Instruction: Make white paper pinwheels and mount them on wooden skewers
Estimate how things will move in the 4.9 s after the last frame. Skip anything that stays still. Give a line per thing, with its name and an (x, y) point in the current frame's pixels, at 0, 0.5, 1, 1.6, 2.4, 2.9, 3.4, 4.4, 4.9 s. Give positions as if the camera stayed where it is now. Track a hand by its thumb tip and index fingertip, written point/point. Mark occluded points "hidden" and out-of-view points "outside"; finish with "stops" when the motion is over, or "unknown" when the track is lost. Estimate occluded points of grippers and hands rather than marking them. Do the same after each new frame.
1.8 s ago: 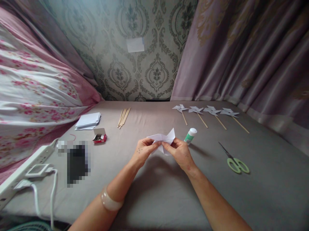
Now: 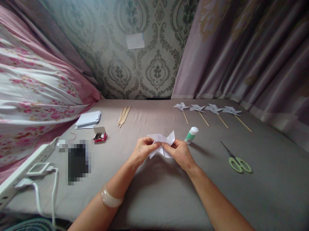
white paper pinwheel: (161, 142) (163, 140) (162, 141) (165, 136) (163, 136) (163, 139) (159, 132) (165, 134) (167, 135)
left hand: (162, 144)/(160, 145) (162, 143)/(161, 141) (162, 144)/(162, 143) (162, 141)/(162, 140) (160, 140)/(159, 140) (156, 135)/(158, 136) (151, 133)/(146, 133) (159, 140)/(155, 139) (161, 141)/(156, 140)
right hand: (161, 143)/(161, 142) (164, 140)/(163, 140) (161, 142)/(161, 140) (167, 137)/(166, 135) (171, 134)/(166, 137) (170, 134)/(165, 139) (180, 128)/(166, 138) (168, 135)/(167, 134) (172, 133)/(168, 135)

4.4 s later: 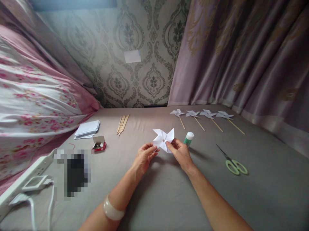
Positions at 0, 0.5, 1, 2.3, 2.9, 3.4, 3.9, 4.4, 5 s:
white paper pinwheel: (164, 140) (166, 141) (165, 141) (167, 142) (166, 144) (166, 145) stops
wooden skewer: hidden hidden hidden hidden hidden hidden (126, 120) (130, 125) (138, 144)
left hand: (158, 147)/(154, 146) (160, 148)/(155, 147) (160, 148)/(156, 147) (161, 149)/(158, 149) (146, 138)/(146, 142) (124, 129)/(125, 129) (122, 128)/(123, 128) (125, 132)/(127, 132) (134, 156)/(133, 157)
right hand: (166, 142)/(165, 141) (170, 139)/(166, 141) (172, 137)/(165, 140) (166, 144)/(166, 142) (166, 144)/(166, 143) (165, 144)/(165, 144) stops

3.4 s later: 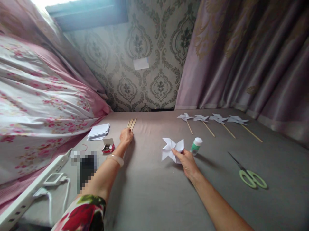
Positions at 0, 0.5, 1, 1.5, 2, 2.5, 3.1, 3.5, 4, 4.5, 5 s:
white paper pinwheel: (172, 150) (172, 149) (172, 150) (172, 151) (172, 152) (172, 151) (172, 146) (199, 119) (174, 134) (169, 146) (167, 143)
wooden skewer: hidden (134, 124) (137, 129) (144, 148) (145, 165) (147, 163) (148, 146) (150, 147) (151, 149) (150, 152) (150, 152)
left hand: (132, 132)/(132, 132) (130, 131)/(130, 131) (133, 136)/(134, 135) (140, 160)/(140, 160) (145, 166)/(141, 169) (153, 149)/(152, 149) (150, 130)/(149, 132) (150, 133)/(150, 132) (152, 136)/(150, 134) (154, 137)/(154, 132) (156, 138)/(156, 132)
right hand: (172, 149)/(172, 149) (171, 149)/(171, 148) (171, 150)/(171, 149) (171, 151)/(171, 150) (171, 151)/(172, 151) (171, 151)/(171, 150) (173, 147)/(172, 146) (194, 126)/(196, 122) (172, 139)/(173, 137) (170, 150)/(170, 149) (168, 146)/(169, 145)

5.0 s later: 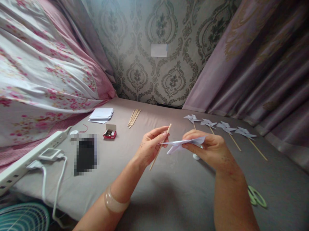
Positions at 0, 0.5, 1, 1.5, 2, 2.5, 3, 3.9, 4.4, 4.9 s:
white paper pinwheel: (182, 142) (180, 147) (181, 143) (179, 143) (177, 142) (175, 137) (174, 132) (185, 127) (195, 123) (186, 115)
wooden skewer: (160, 148) (171, 137) (173, 137) (174, 138) (175, 139) hidden hidden (173, 142) (180, 140) (175, 134)
left hand: (169, 134)/(169, 128) (172, 140)/(171, 135) (172, 141)/(173, 137) (170, 144)/(172, 138) (169, 146)/(172, 140) (170, 142)/(171, 140) (170, 138)/(171, 135) (176, 143)/(177, 146) (179, 149)/(176, 151) (177, 143)/(174, 145)
right hand: (183, 146)/(184, 145) (185, 144)/(181, 144) (183, 142)/(181, 142) (183, 143)/(181, 142) (181, 143)/(179, 135) (178, 139)/(177, 138) (174, 134)/(174, 132) (185, 128)/(184, 128) (197, 124)/(195, 122) (200, 128)/(194, 119)

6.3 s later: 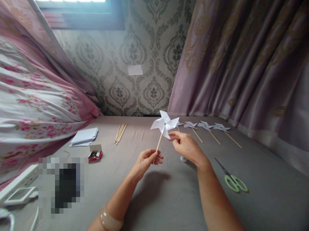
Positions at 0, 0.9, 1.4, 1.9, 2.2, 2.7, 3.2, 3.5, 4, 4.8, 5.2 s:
white paper pinwheel: (165, 124) (167, 125) (165, 124) (154, 122) (144, 121) (141, 123) (145, 125) (141, 129) (140, 133) (155, 119) (161, 118)
wooden skewer: (159, 143) (160, 144) (159, 144) (152, 141) (146, 140) (145, 141) (148, 142) (145, 147) (143, 151) (157, 134) (162, 130)
left hand: (161, 152)/(161, 155) (161, 153)/(162, 155) (161, 153)/(161, 155) (155, 149)/(156, 150) (150, 147)/(151, 147) (149, 147)/(150, 147) (151, 147)/(152, 149) (144, 143)/(143, 144) (138, 142)/(138, 145) (144, 145)/(143, 147) (145, 147)/(144, 148)
right hand: (176, 141)/(168, 135) (172, 141)/(166, 139) (172, 143)/(168, 135) (162, 147)/(159, 149) (152, 151)/(151, 153) (148, 154)/(147, 159) (149, 156)/(149, 160) (148, 163)/(147, 165) (146, 167)/(146, 170) (158, 147)/(158, 148) (163, 140)/(164, 140)

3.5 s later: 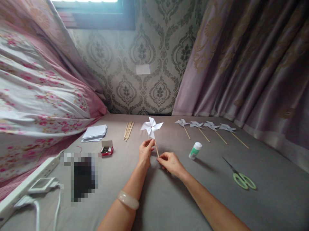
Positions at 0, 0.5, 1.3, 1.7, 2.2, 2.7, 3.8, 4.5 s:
white paper pinwheel: (152, 126) (150, 130) (164, 117) (169, 117) (170, 120) stops
wooden skewer: (155, 144) (154, 147) (166, 132) (170, 129) stops
right hand: (158, 159)/(157, 161) (156, 163)/(156, 166) (167, 144)/(167, 145) (171, 138)/(171, 138) (173, 137)/(173, 136) (170, 134)/(173, 134) (172, 137)/(170, 136) (172, 136)/(170, 136)

